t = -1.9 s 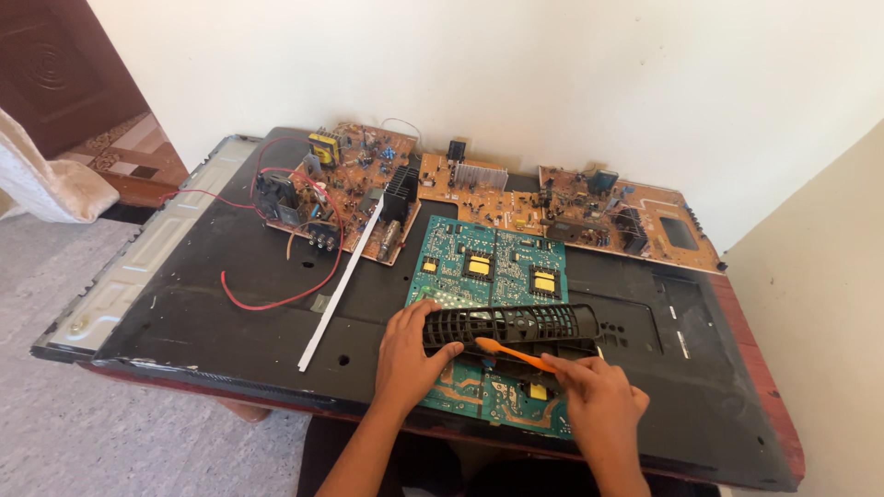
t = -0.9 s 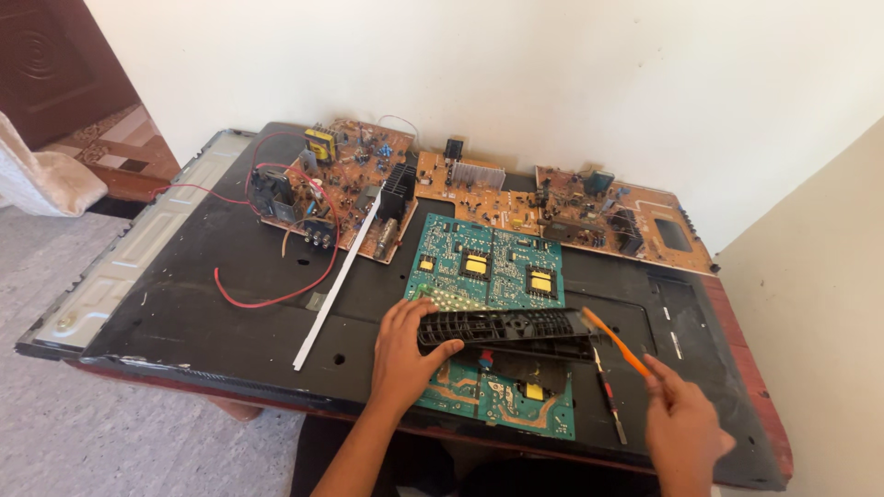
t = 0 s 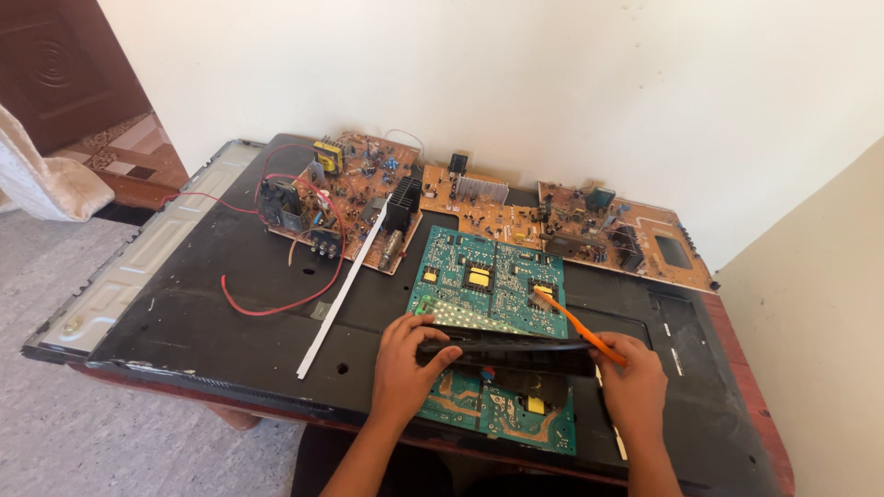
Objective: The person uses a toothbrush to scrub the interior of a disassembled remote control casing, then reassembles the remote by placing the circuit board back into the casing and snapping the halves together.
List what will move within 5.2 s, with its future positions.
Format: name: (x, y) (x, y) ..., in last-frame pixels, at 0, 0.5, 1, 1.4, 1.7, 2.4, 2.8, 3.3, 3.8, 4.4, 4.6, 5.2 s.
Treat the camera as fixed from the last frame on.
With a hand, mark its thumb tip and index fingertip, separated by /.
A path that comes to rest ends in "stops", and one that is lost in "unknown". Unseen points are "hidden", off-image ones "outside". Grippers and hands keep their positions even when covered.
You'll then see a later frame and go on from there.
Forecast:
orange toothbrush: (583, 331) (601, 324) (599, 331) (618, 319) (596, 322) (483, 378) (568, 379) (567, 382) (540, 390) (525, 385) (600, 397) (607, 392)
black remote front casing with button holes: (506, 347) (509, 358) (512, 370) (517, 351) stops
left hand: (463, 352)/(443, 344) (455, 344)/(438, 333) (474, 370)/(444, 326) (474, 373)/(439, 319) (468, 372)/(439, 325) stops
right hand: (594, 352)/(599, 337) (600, 353)/(612, 333) (597, 366)/(597, 349) (609, 352)/(607, 336) (597, 357)/(597, 340) (511, 419)/(504, 380) (584, 420)/(583, 380) (586, 428)/(586, 394) (560, 434)/(556, 398) (546, 429)/(546, 396) (613, 426)/(614, 396) (616, 418)/(620, 390)

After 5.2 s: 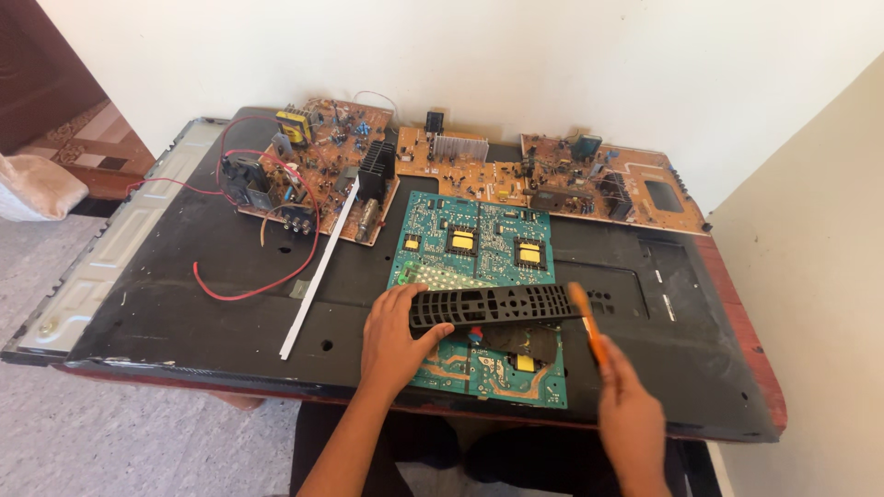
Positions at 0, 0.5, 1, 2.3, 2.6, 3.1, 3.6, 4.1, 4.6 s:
orange toothbrush: (595, 338) (562, 335) (514, 341) (595, 344) (594, 343) (548, 342) (555, 340) (509, 350) (550, 347)
right hand: (605, 363)/(608, 335) (576, 367)/(577, 338) (526, 367)/(525, 334) (611, 370)/(610, 342) (608, 371)/(607, 342) (562, 378)/(561, 344) (571, 375)/(574, 344) (523, 387)/(523, 352) (569, 381)/(570, 351)

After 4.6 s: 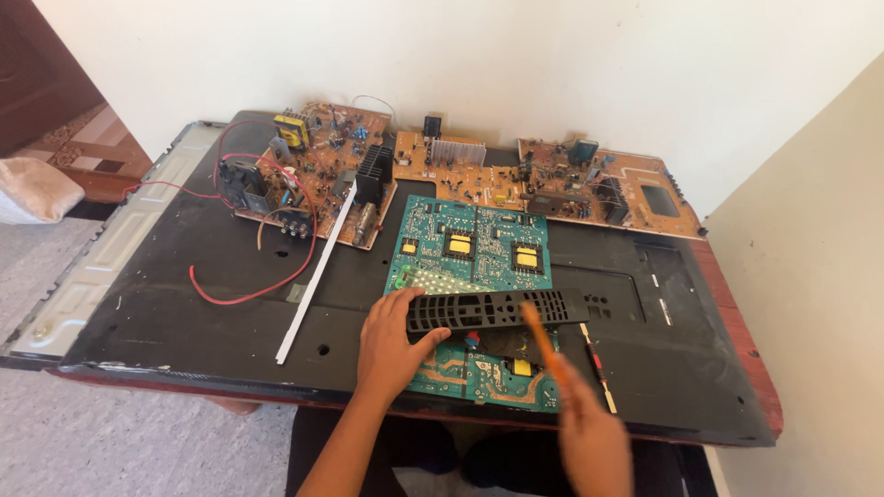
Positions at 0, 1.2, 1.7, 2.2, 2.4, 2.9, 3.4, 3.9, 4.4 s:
orange toothbrush: (547, 352) (551, 340) (437, 350) (439, 338) (468, 336) (450, 358) (498, 359) (610, 338) (624, 327)
right hand: (565, 387)/(566, 356) (564, 368)/(562, 336) (462, 381)/(454, 343) (467, 366)/(460, 331) (496, 363)/(490, 330) (479, 376)/(465, 350) (529, 384)/(520, 353) (618, 360)/(624, 334) (636, 345)/(643, 335)

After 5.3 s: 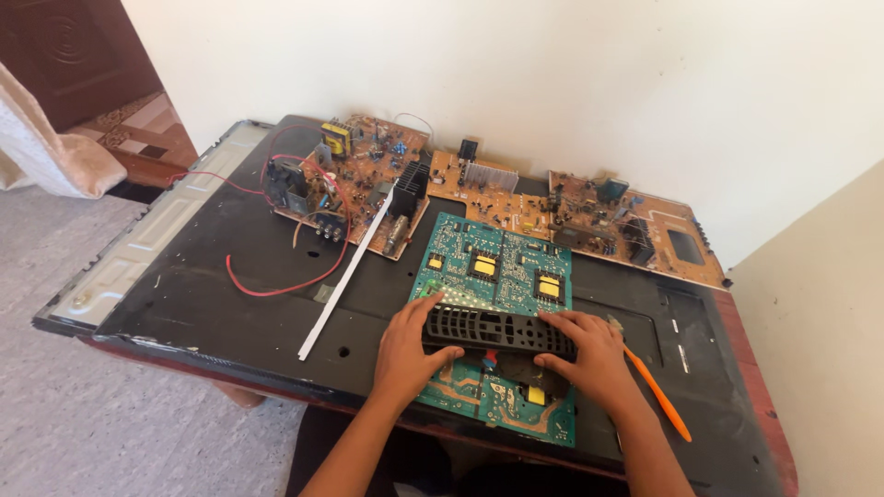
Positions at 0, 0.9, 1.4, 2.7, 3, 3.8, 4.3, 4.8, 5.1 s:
black remote front casing with button holes: (507, 330) (656, 320) (655, 330) (509, 279) (530, 296) stops
black ribbed remote back casing: (500, 348) (509, 339) (509, 338) (493, 331) (500, 333) (490, 327) (448, 330) (432, 354) (427, 354)
left hand: (466, 355)/(439, 293) (460, 358)/(445, 303) (459, 358)/(447, 310) (461, 347)/(445, 304) (461, 348)/(442, 295) (460, 330)/(417, 279) (457, 347)/(420, 308) (394, 310)/(398, 296) (377, 305)/(391, 301)
right hand: (538, 360)/(542, 312) (652, 359)/(686, 340) (658, 375)/(685, 358) (534, 329)/(543, 300) (514, 363)/(529, 326) (509, 363)/(529, 315) (466, 387)/(491, 330) (447, 429)/(468, 354) (458, 414)/(472, 360)

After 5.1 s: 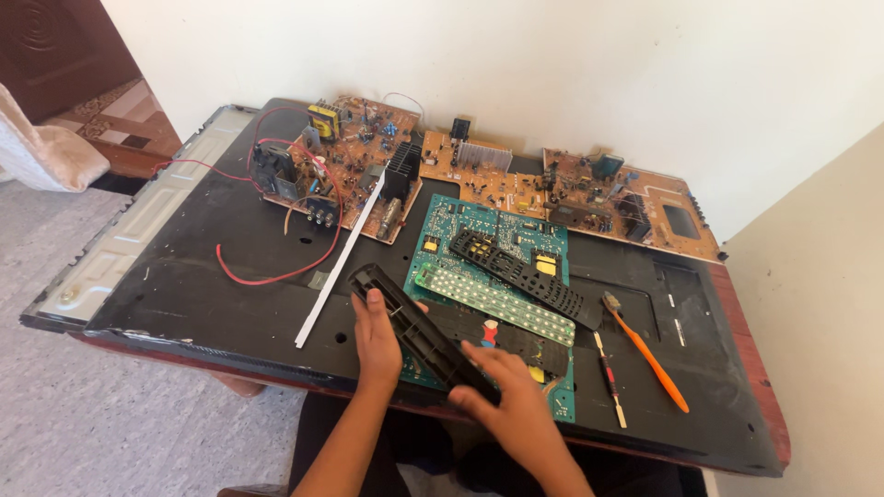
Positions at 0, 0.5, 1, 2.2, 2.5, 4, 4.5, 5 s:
black ribbed remote back casing: (423, 337) (431, 353) (432, 355) (430, 355) (429, 355) (413, 352) (429, 358) (425, 351)
narrow green remote circuit board: (495, 302) (495, 302) (493, 301) (495, 270) (517, 260) (410, 322) (429, 334) (427, 329)
left hand: (370, 290)/(385, 285) (369, 290)/(384, 281) (371, 290)/(387, 283) (371, 288)/(387, 278) (367, 289)/(389, 283) (350, 292)/(392, 281) (354, 291)/(403, 280) (347, 293)/(395, 279)
right hand: (456, 395)/(467, 341) (518, 359)/(513, 343) (526, 330)/(525, 304) (520, 314)/(523, 284) (552, 303)/(535, 288) (438, 387)/(432, 350) (487, 356)/(471, 334) (506, 394)/(495, 354)

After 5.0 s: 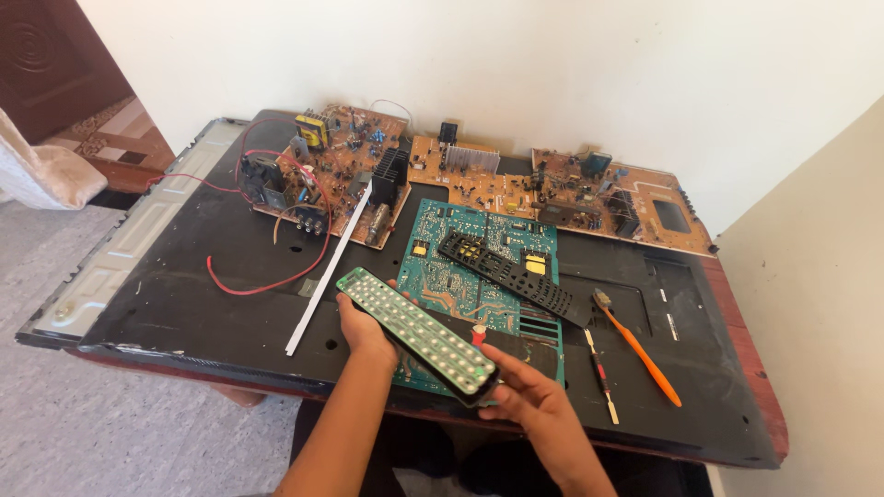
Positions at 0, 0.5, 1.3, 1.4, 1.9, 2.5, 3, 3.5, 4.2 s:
black ribbed remote back casing: (416, 352) (411, 354) (437, 327) (439, 327) (435, 323) (448, 302) (501, 322) (540, 362) (512, 326)
narrow green remote circuit board: (416, 330) (411, 335) (419, 330) (421, 328) (416, 322) (440, 322) hidden hidden (512, 314)
left hand: (337, 297)/(385, 282) (352, 288)/(372, 278) (379, 280)/(386, 273) (380, 281)/(385, 274) (394, 268)/(396, 274) (388, 275)/(364, 276) (523, 345)/(523, 296) (562, 377)/(565, 332) (534, 340)/(535, 301)
right hand: (495, 392)/(485, 353) (455, 411)/(466, 347) (449, 393)/(465, 325) (448, 389)/(466, 322) (426, 373)/(447, 300) (506, 368)/(502, 324) (499, 367)/(499, 346) (515, 359)/(507, 345) (492, 374)/(494, 351)

